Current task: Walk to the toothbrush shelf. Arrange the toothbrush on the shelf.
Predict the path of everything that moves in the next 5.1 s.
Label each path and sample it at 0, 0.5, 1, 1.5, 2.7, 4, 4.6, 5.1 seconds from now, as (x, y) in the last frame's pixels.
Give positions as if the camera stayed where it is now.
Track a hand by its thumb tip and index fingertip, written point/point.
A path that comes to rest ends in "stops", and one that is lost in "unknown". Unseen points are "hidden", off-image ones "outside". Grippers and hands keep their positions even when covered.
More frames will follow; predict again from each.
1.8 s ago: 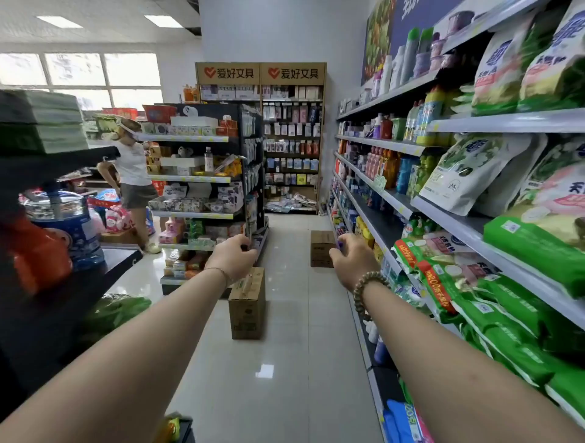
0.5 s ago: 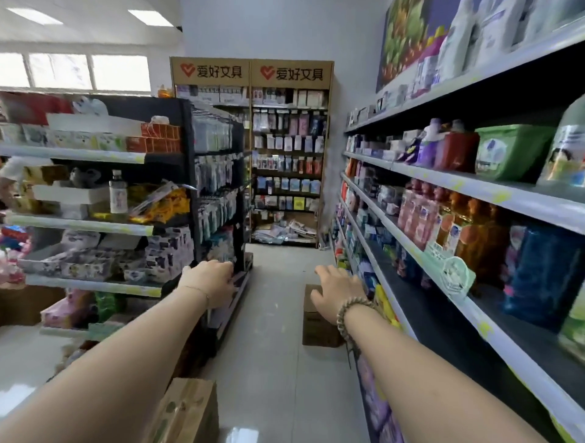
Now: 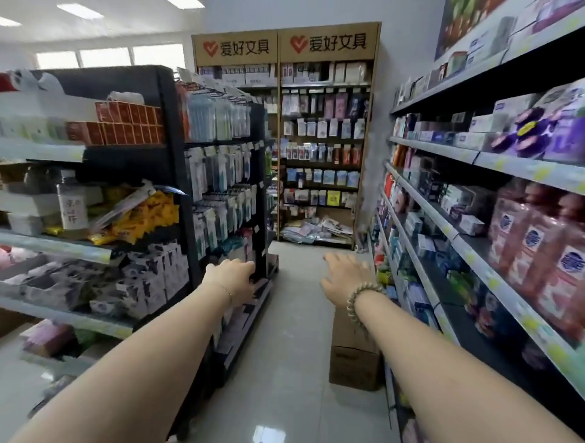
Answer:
left hand: (252, 283)/(249, 278) (258, 226)/(256, 221) (239, 196)/(236, 193) (233, 185)/(227, 184) (220, 175)/(218, 176) (214, 176)/(213, 177) stops
right hand: (324, 274)/(325, 257) (279, 221)/(279, 216) (256, 193)/(256, 189) (249, 181)/(247, 178) (226, 172)/(227, 175) (221, 165)/(222, 169) stops

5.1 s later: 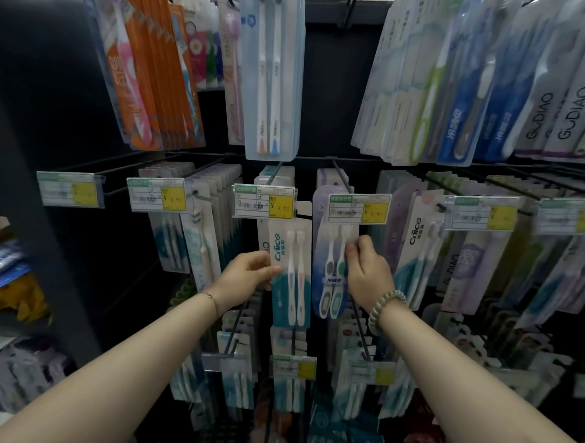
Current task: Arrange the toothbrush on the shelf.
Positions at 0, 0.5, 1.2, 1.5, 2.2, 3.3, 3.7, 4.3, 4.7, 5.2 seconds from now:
white and teal Cnice twin toothbrush pack (blue and pink brushes): (291, 269) (291, 276) (257, 259) (280, 265) (265, 251) stops
oval blue and white twin toothbrush pack: (333, 263) (342, 274) (328, 283) (332, 284) (348, 288) (374, 289) (374, 293) (385, 329) (431, 373) (460, 409)
purple twin toothbrush pack: (319, 203) (319, 203) (319, 203) (319, 203) (319, 203) (347, 249) (338, 263) (348, 330) (422, 379) (448, 403)
left hand: (277, 267)/(281, 268) (278, 274)/(284, 272) (246, 258)/(253, 255) (265, 258)/(273, 256) (294, 339)/(262, 354) (318, 230)/(320, 240) (308, 239)/(310, 250) (320, 295)/(320, 310) (375, 354)/(376, 366) (393, 396)/(399, 406)
right hand: (348, 242)/(348, 256) (357, 251)/(355, 264) (341, 267)/(343, 281) (344, 268)/(345, 280) (362, 273)/(364, 288) (388, 268)/(385, 281) (389, 276)/(385, 290) (406, 311)/(400, 328) (446, 356)/(440, 373) (475, 393)/(467, 404)

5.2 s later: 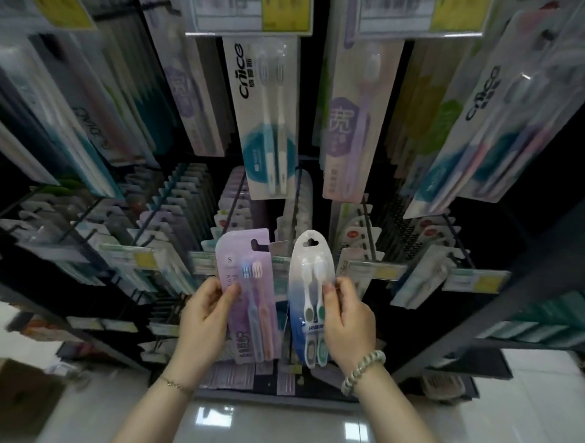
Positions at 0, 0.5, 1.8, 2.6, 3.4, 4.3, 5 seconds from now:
oval blue and white twin toothbrush pack: (311, 298) (273, 309) (280, 318) (319, 326) (294, 316) (294, 295) (289, 292)
purple twin toothbrush pack: (249, 296) (223, 327) (225, 286) (224, 281) stops
left hand: (236, 286)/(242, 294) (220, 322)/(221, 335) (223, 287)/(219, 281) (300, 323)/(306, 312) (276, 285)/(283, 280) (272, 270)/(278, 261) (270, 253)/(271, 256)
right hand: (326, 284)/(321, 294) (290, 299)/(288, 309) (297, 310)/(298, 320) (333, 317)/(332, 325) (312, 293)/(311, 292) (312, 283)/(302, 283) (301, 266)/(307, 245)

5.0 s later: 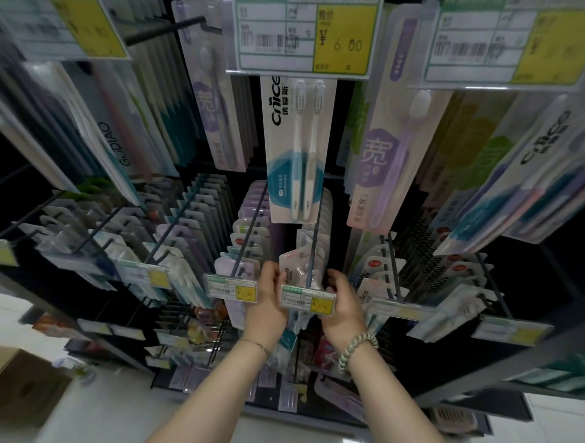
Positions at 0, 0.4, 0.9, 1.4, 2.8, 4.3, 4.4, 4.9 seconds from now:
white Cnice twin toothbrush pack with teal circle: (292, 274) (285, 283) (269, 319) (264, 332) (251, 371) (114, 215) (104, 199) (63, 196)
pale pink single toothbrush pack with purple label: (315, 245) (315, 245) (309, 260) (318, 276) (335, 357) (271, 215) (274, 204) (258, 187)
left hand: (287, 277)/(288, 281) (281, 297)/(269, 279) (268, 320)/(261, 325) (259, 322)/(259, 319) (250, 334)/(251, 334) (161, 161)/(153, 126) (163, 152)/(143, 109) (148, 152)/(135, 123)
right hand: (318, 290)/(324, 268) (316, 277)/(320, 262) (316, 271)/(316, 275) (320, 268)/(314, 280) (347, 332)/(346, 351) (292, 197)/(287, 209) (295, 187)/(289, 197) (275, 165)/(264, 170)

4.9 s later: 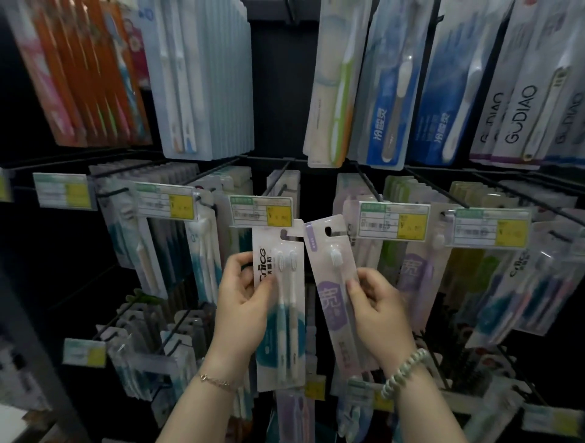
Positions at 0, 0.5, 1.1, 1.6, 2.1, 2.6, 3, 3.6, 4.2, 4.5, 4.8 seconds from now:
white and teal Cnice twin toothbrush pack (blue and pink brushes): (205, 251) (205, 251) (205, 251) (205, 251) (205, 251) (205, 251) (189, 255) (177, 258) (176, 257) (168, 251) (154, 246)
white Cnice twin toothbrush pack with teal circle: (280, 306) (217, 312) (195, 303) (180, 302) (147, 319) (107, 297) (78, 280) (55, 270) (72, 256) (78, 246) (67, 244)
pale pink single toothbrush pack with purple label: (339, 294) (280, 286) (274, 265) (264, 245) stops
Gudiao pink toothbrush pack: hidden hidden hidden hidden hidden hidden hidden (125, 206) (125, 206) (132, 196) (118, 195)
left hand: (273, 273)/(270, 256) (211, 275)/(211, 261) (192, 265)/(192, 250) (174, 264)/(177, 252) (135, 281)/(136, 269) (99, 261)/(100, 250) (71, 245)/(65, 234) (42, 235)/(39, 227) (45, 220)/(36, 214) (66, 208)/(63, 192) (65, 206)/(69, 199)
right hand: (349, 278)/(341, 281) (283, 260)/(282, 257) (285, 246)/(279, 252) (246, 269)/(239, 267) (207, 264)/(220, 252) (234, 240)/(235, 230) (225, 247)/(219, 241) (224, 248)/(211, 244) (233, 238)/(226, 240) (232, 238)/(226, 238) (231, 235)/(220, 233)

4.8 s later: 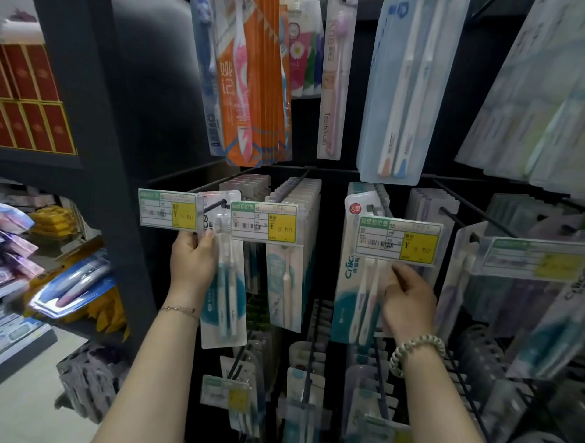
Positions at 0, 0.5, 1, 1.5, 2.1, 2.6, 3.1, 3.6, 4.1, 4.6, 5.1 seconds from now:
white Cnice twin toothbrush pack with teal circle: (222, 272) (228, 254) stops
Gudiao pink toothbrush pack: (353, 233) (382, 271) (440, 331) (496, 357) (387, 335) (368, 295) (368, 296) (367, 326) (351, 346) (419, 418) outside
white toothbrush pack with green label: hidden (366, 199) (366, 199) (366, 199) (366, 199) (368, 209) (371, 257) (391, 305) (412, 310) (462, 366) outside
left hand: (210, 228)/(217, 220) (213, 247)/(189, 230) (303, 290)/(310, 283) (417, 337)/(419, 330) (344, 315)/(355, 318) (342, 297)/(354, 300) (344, 295)/(357, 298) (342, 299)/(356, 307) (340, 312)/(353, 318) (363, 345)/(377, 351) (552, 411)/(582, 432)
right hand: (389, 267)/(377, 264) (393, 280)/(387, 277) (423, 302)/(416, 321) (447, 330)/(429, 351) (383, 259)/(381, 244) (367, 266)/(373, 269) (386, 272)/(384, 274) (396, 280)/(393, 281) (426, 295)/(418, 310) (477, 342)/(463, 351) outside

